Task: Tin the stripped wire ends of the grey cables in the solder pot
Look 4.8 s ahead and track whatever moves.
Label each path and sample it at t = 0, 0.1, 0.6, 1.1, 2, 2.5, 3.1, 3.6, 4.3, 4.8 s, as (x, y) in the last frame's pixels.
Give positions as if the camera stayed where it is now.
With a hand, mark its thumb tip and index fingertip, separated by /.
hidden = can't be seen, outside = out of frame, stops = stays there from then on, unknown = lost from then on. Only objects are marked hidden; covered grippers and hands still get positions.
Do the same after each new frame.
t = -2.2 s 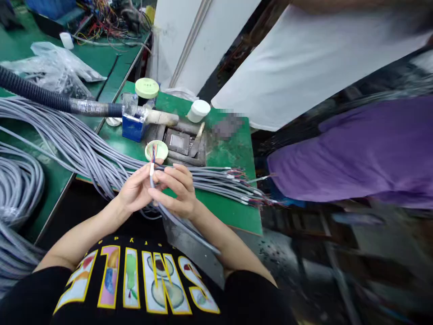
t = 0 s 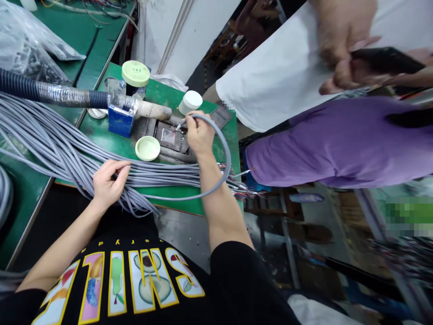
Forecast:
grey cable with stripped ends: (226, 147) (224, 147) (235, 157) hidden hidden hidden (288, 305) (221, 235) (245, 241) (245, 241)
bundle of grey cables: (85, 158) (85, 158) (85, 158) (85, 158) (85, 158) (85, 158) (85, 158) (85, 158) (119, 155) (99, 155)
left hand: (127, 166)/(132, 165) (127, 166)/(132, 165) (130, 167)/(133, 166) (163, 194)/(162, 202) (160, 197)/(157, 203) (161, 198)/(156, 203) (185, 196)/(175, 197) (193, 180)/(203, 166) (197, 168)/(202, 157) (194, 182)/(203, 162)
right hand: (187, 116)/(183, 119) (186, 117)/(182, 119) (194, 129)/(184, 128) (173, 209)/(160, 206) (152, 214)/(155, 227) (152, 215)/(154, 226) (183, 221)/(172, 231) (233, 241)/(228, 249) (207, 184)/(204, 174) (206, 180)/(204, 179)

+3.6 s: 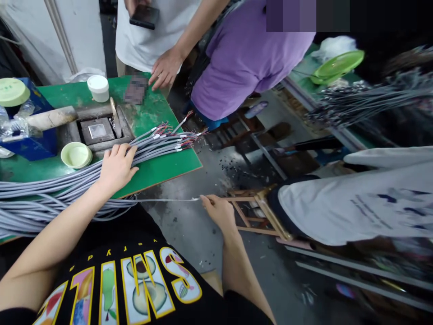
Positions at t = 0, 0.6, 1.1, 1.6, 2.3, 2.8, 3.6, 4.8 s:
grey cable with stripped ends: (166, 200) (151, 204) (151, 204) (151, 204) (151, 204) (151, 204) (151, 204) hidden
grey cable with stripped ends: hidden hidden hidden hidden hidden (142, 167) (145, 166) (135, 205)
bundle of grey cables: (68, 188) (73, 181) (43, 196) (60, 199) (68, 178) (71, 177) (64, 184) (23, 209)
left hand: (135, 165)/(137, 148) (134, 153)/(135, 141) (141, 165)/(139, 144) (142, 167)/(146, 154) (138, 147)/(140, 134) (137, 148)/(139, 136) (134, 174)/(130, 171) (117, 197)/(117, 202)
right hand: (199, 192)/(201, 201) (153, 160)/(148, 153) (150, 157)/(150, 157) (153, 165)/(155, 166) (148, 155)/(148, 145) (152, 169)/(156, 164) (160, 172)/(157, 173) (125, 203)/(120, 203)

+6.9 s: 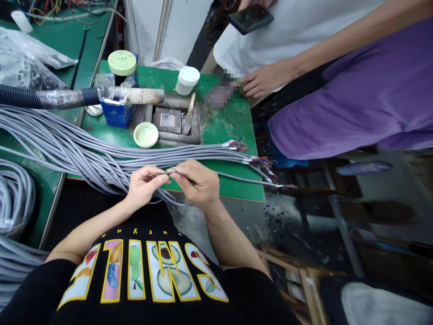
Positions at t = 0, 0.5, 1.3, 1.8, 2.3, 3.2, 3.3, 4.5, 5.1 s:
grey cable with stripped ends: (183, 205) (193, 197) (204, 146) (191, 182) (194, 182) (196, 181) (196, 180) (189, 182) (197, 182)
left hand: (167, 177)/(165, 178) (155, 163)/(154, 163) (153, 166)/(154, 169) stops
right hand: (172, 173)/(166, 175) (168, 141)/(167, 149) (145, 133)/(148, 134) (165, 119)/(166, 122) (177, 115)/(177, 116) (176, 113)/(177, 118) (171, 115)/(176, 122) (155, 124)/(157, 127) (176, 117)/(177, 118)

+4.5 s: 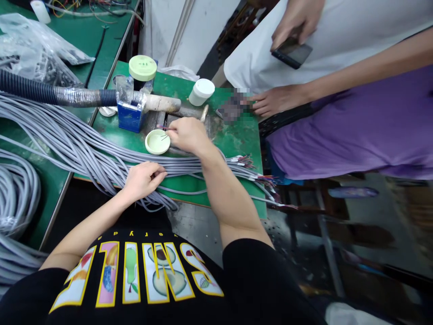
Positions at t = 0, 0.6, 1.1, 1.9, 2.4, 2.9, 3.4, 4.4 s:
grey cable with stripped ends: (198, 192) (203, 192) (203, 193) (227, 178) (217, 187) (206, 209) (197, 195) (251, 182)
left hand: (164, 173)/(163, 175) (165, 172)/(164, 175) (166, 171)/(165, 174) (148, 151)/(146, 150) (161, 164)/(156, 155) (172, 168)/(173, 167) (183, 183)/(182, 183) (155, 155)/(157, 154)
right hand: (169, 131)/(169, 134) (188, 125)/(189, 126) (187, 123)/(188, 131) (154, 152)/(153, 156) (169, 165)/(166, 176) (185, 162)/(182, 169) (167, 150)/(170, 155) (193, 147)/(179, 140)

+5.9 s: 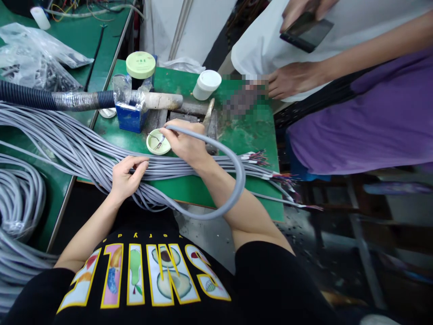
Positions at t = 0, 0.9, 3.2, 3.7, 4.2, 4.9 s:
grey cable with stripped ends: (233, 158) (269, 136) (223, 228) (222, 227) (221, 225) (218, 244)
left hand: (146, 162)/(149, 161) (146, 162)/(149, 161) (182, 184)/(184, 198) (180, 184)/(182, 198) (180, 184)/(181, 198) (174, 176)/(169, 177)
right hand: (159, 128)/(162, 136) (205, 101)/(202, 107) unknown

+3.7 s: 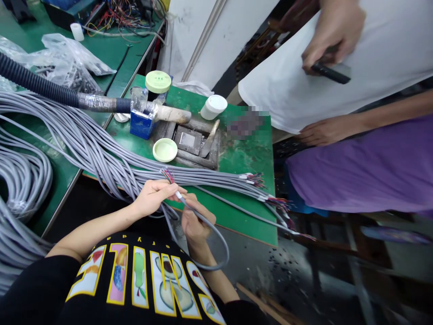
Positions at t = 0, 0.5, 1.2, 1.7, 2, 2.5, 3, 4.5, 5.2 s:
grey cable with stripped ends: (216, 231) (215, 231) (211, 248) (205, 249) (204, 248) (203, 248) (207, 247) (199, 208) (209, 207)
left hand: (182, 186)/(181, 201) (182, 186)/(181, 201) (177, 178)/(172, 180) (177, 178)/(167, 183) (175, 177)/(165, 183) (175, 178)/(166, 183) (165, 174)/(168, 176) (168, 182)/(170, 185) (168, 181)/(170, 183)

